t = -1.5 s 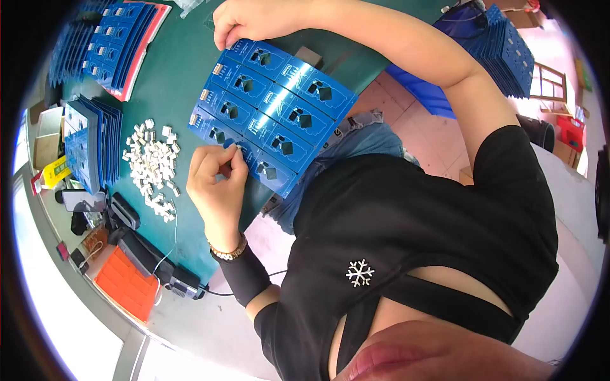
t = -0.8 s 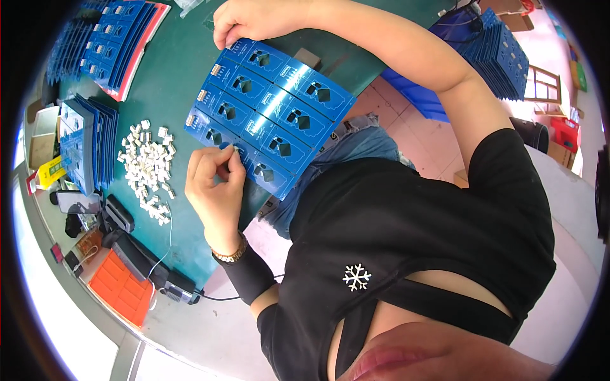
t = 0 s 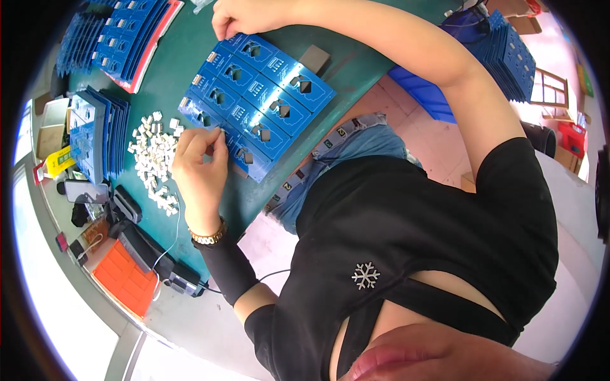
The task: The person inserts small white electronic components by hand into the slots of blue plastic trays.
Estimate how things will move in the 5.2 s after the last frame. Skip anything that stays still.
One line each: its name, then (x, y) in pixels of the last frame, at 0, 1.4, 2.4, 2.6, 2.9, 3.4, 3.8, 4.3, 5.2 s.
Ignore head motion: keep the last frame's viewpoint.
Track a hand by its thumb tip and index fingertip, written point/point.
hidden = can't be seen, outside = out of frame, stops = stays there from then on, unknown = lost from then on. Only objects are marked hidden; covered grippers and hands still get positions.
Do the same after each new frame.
small white connector: (222, 130) (229, 141) hidden hidden hidden hidden hidden hidden hidden
small white connector: hidden (181, 119) (237, 112) (241, 112) (243, 114) (242, 113) (242, 112) (243, 115) (241, 117)
small white connector: hidden hidden hidden (242, 79) (240, 91) (247, 95) (249, 94) (250, 95) hidden
left hand: (220, 137)/(218, 133) (179, 118)/(171, 120) (235, 117)/(232, 110) (237, 116)/(236, 107) (239, 119)/(237, 111) (236, 118)/(235, 111) (238, 119)/(236, 114) (222, 140)/(239, 116) (215, 140)/(236, 112)
right hand: (234, 33)/(228, 33) outside (233, 63)/(231, 60) (250, 75)/(237, 73) (245, 88)/(238, 85) (250, 91)/(242, 90) (254, 89)/(249, 89) (254, 89)/(250, 90) (257, 93)/(251, 92)

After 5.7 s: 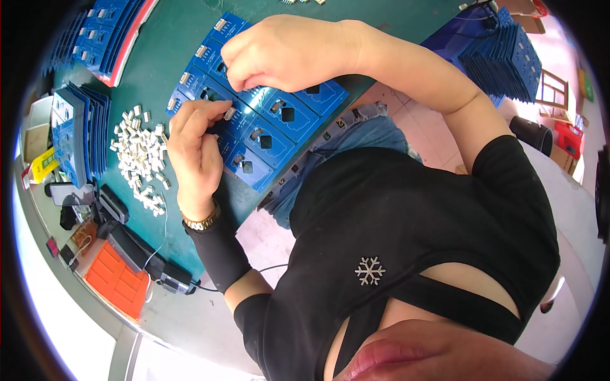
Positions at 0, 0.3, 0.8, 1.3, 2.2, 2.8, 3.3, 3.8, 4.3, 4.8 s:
blue circuit board panel: (256, 100) (256, 100) (256, 100) (256, 100) (256, 100) (256, 100) (256, 100) (256, 100) (252, 100) (224, 0)
small white connector: (230, 113) (230, 113) (230, 113) (230, 113) (230, 113) (230, 113) (230, 113) (230, 113) (211, 69) (191, 12)
small white connector: hidden hidden (250, 84) (250, 84) (250, 84) (250, 84) (250, 84) (250, 84) (250, 84) outside
small white connector: hidden hidden outside (260, 52) (263, 59) (264, 59) (265, 60) (275, 57) (275, 57) outside
left hand: (205, 136)/(225, 107) (214, 121)/(223, 100) (215, 113)/(225, 98) (216, 111)/(227, 99) (222, 110)/(229, 98) unknown
right hand: (247, 85)/(244, 83) (256, 87)/(250, 85) outside (271, 51)/(263, 50) (276, 51)/(266, 56) (273, 52)/(264, 55) (273, 52)/(267, 54) (282, 53)/(269, 52) (333, 89)/(320, 73) outside

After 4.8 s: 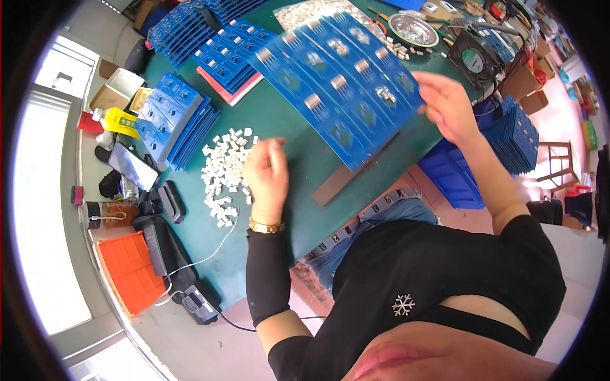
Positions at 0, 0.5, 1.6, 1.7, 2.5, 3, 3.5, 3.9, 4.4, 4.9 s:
blue circuit board panel: (341, 84) (234, 37) (237, 48) (236, 47) (236, 47) (236, 47) (230, 58) (229, 65) stops
blue circuit board panel: (167, 114) (167, 114) (167, 114) (167, 114) (169, 118) (348, 132) (340, 125) (339, 122) (337, 122) (341, 124)
left hand: (276, 143)/(282, 143) (310, 157)/(311, 152) (313, 160)/(315, 152) (312, 161)/(315, 152) (315, 163)/(316, 153) (217, 134)/(222, 124) (219, 15)/(212, 23) (227, 21)/(216, 36) (227, 26)/(220, 36) (225, 25)/(219, 32)
right hand: (419, 89)/(406, 77) (272, 19)/(268, 21) (271, 33)/(272, 35) (271, 34)/(273, 36) (200, 119)/(183, 111) (397, 140)/(377, 129) (391, 153)/(373, 146) (391, 154)/(376, 145) (388, 154)/(374, 146) (385, 158)/(372, 148)

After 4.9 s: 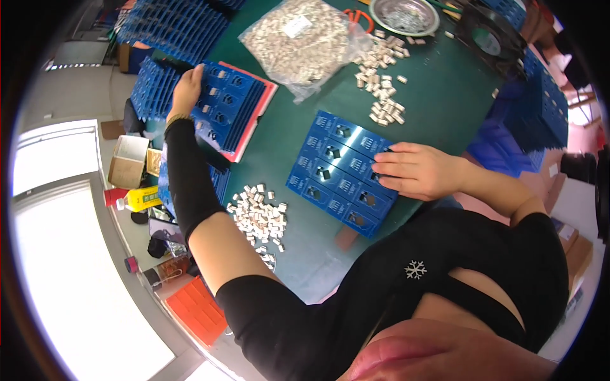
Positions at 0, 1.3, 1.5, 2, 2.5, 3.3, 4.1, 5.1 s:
blue circuit board panel: (346, 171) (358, 190) stops
small white connector: hidden hidden (281, 187) (279, 190) (289, 197) (291, 200) (291, 197) (312, 199)
small white connector: hidden hidden hidden hidden hidden hidden (276, 198) (274, 184)
left hand: (199, 64)/(197, 68) (253, 187)/(247, 190) (256, 194)/(249, 193) (266, 189)/(259, 185) (276, 187)/(274, 184) (277, 190)/(274, 184) (277, 192)/(274, 186) (274, 181)/(267, 174)
right hand: (401, 186)/(386, 178) (307, 120)/(303, 117) (286, 163)/(282, 162) (287, 169)/(284, 166) (296, 175)/(293, 172) (298, 176)/(294, 174) (296, 176)/(293, 174) (361, 76)/(361, 67)

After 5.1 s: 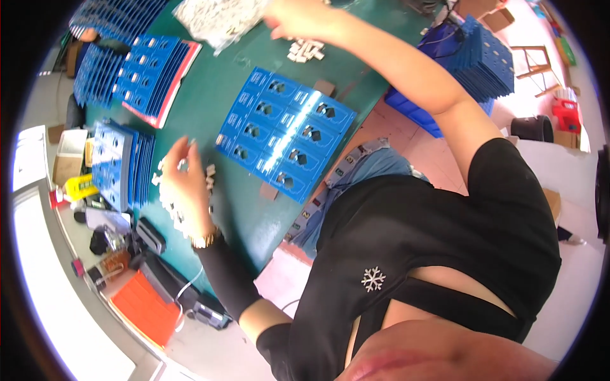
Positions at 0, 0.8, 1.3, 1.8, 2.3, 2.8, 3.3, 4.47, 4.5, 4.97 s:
small white connector: (192, 142) (229, 118) (231, 118) (230, 119) (232, 126) (232, 126) (232, 126) hidden hidden hidden
small white connector: hidden hidden (234, 100) (235, 105) (233, 108) (238, 115) (242, 113) hidden hidden hidden
small white connector: hidden hidden hidden hidden hidden hidden (189, 135) (251, 88) stops
left hand: (195, 146)/(188, 139) (226, 125)/(223, 121) (227, 127)/(227, 121) (212, 144)/(227, 122) (209, 140)/(216, 118) (186, 159)/(183, 159) (190, 140)/(188, 135) (247, 91)/(244, 85) (247, 91)/(244, 85) (249, 93)/(245, 91)
right hand: (281, 31)/(281, 24) (274, 31)/(272, 29) (237, 96)/(233, 95) (237, 101)/(236, 101) (237, 107)/(235, 107) (245, 114)/(241, 114) (289, 33)/(284, 30) (260, 51)/(256, 47) stops

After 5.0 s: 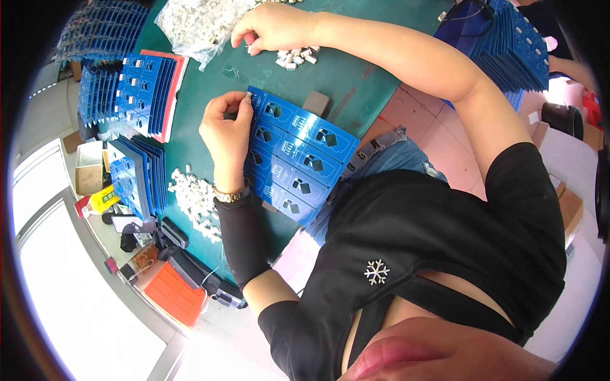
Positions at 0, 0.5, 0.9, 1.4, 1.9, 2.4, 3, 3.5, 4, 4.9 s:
small white connector: (250, 51) (236, 38) (240, 40) (240, 45) (243, 51) (245, 53) (247, 55) (244, 42) hidden hidden
left hand: (246, 99)/(242, 96) (245, 99)/(241, 96) (244, 98)/(241, 96) (244, 99)/(240, 96) (243, 98)/(240, 97) (243, 99)/(240, 97) (245, 98)/(242, 96) (239, 117)/(252, 98) (187, 153)/(180, 143) (182, 176)/(180, 173)
right hand: (249, 49)/(245, 46) (243, 33)/(238, 33) (243, 37)/(239, 28) (247, 43)/(241, 39) (248, 50)/(239, 44) unknown

